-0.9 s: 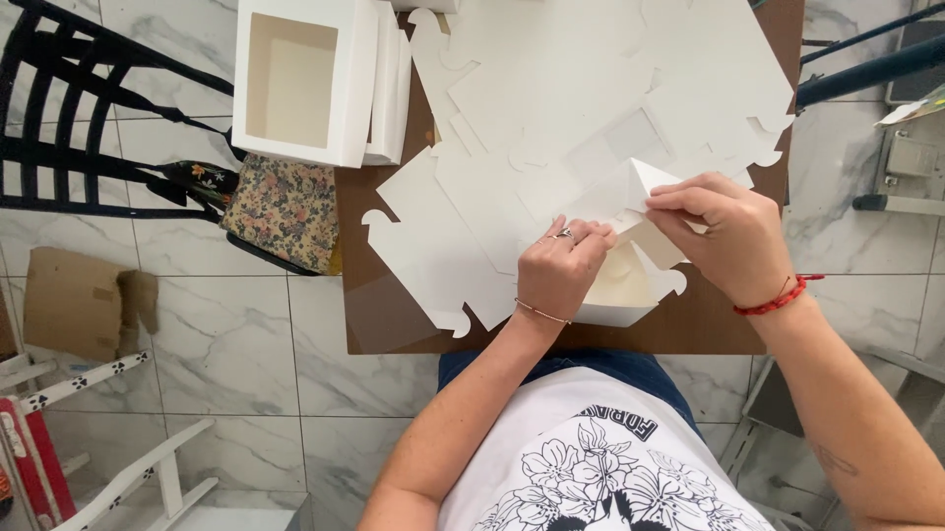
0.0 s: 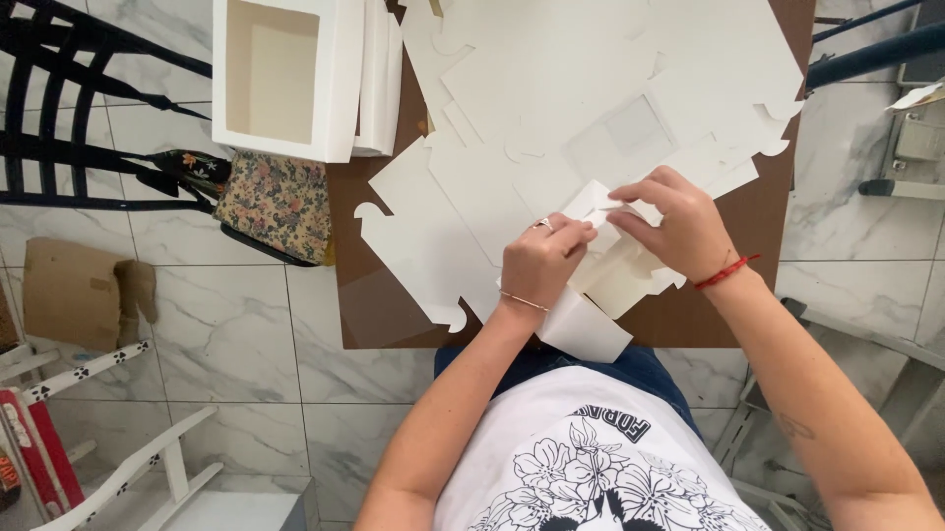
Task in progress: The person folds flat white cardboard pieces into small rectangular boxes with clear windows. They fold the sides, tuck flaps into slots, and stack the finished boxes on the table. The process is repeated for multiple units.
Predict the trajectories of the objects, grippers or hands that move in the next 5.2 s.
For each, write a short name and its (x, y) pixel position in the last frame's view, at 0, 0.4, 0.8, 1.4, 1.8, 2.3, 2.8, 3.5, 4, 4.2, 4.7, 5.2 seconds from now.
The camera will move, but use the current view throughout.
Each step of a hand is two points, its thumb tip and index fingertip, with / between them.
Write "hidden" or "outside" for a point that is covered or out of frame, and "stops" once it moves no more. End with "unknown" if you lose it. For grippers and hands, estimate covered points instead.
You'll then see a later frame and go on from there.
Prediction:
small white window box: (598, 273) (584, 263) (551, 247) (540, 256) (533, 259) (524, 264) (491, 286) (504, 279) (529, 259) (534, 254) (520, 249) (512, 243)
left hand: (577, 235)/(586, 241) (530, 219)/(540, 208) (626, 287)/(609, 273) (611, 266)/(601, 275) (598, 260)/(595, 265) (592, 253)/(575, 246) (563, 253)/(545, 255) (564, 252)/(550, 243) (461, 258)/(468, 172) (465, 267)/(499, 231) (450, 290)/(473, 257) (591, 287)/(615, 259)
right hand: (618, 214)/(618, 195) (643, 243)/(646, 235) (643, 241)/(638, 229) (619, 253)/(625, 238) (607, 260)/(626, 266) (577, 281)/(621, 227) (601, 265)/(594, 252) (581, 270)/(595, 276) (603, 275)/(623, 205) (620, 270)/(595, 240) (576, 304)/(546, 298) (582, 275)/(585, 262)

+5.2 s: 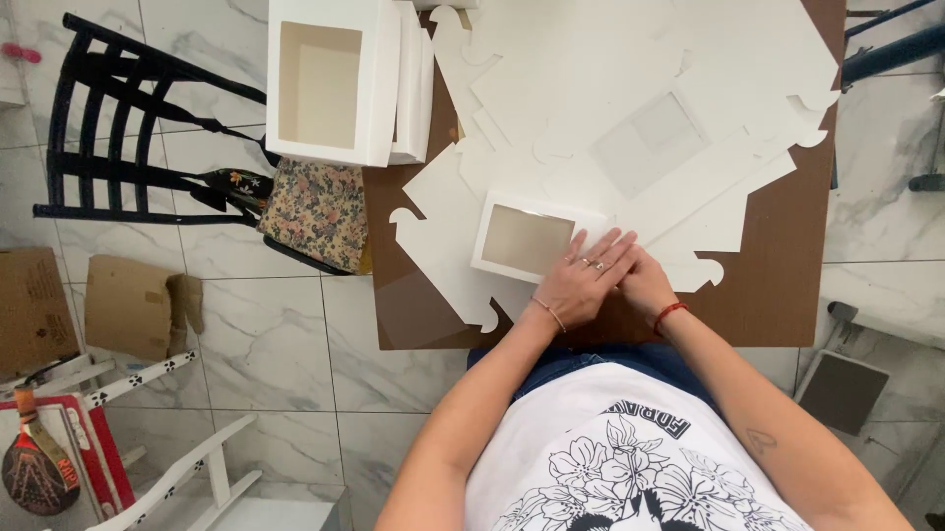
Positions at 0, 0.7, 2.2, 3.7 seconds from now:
small white window box: (537, 240) (532, 242) (402, 251) (402, 251)
left hand: (618, 278)/(640, 249) (465, 225)/(473, 217) (513, 286)/(501, 277) (530, 250)/(510, 237)
right hand: (608, 270)/(611, 257) (571, 253)/(586, 248) (673, 235)/(679, 231) (670, 211)/(669, 217)

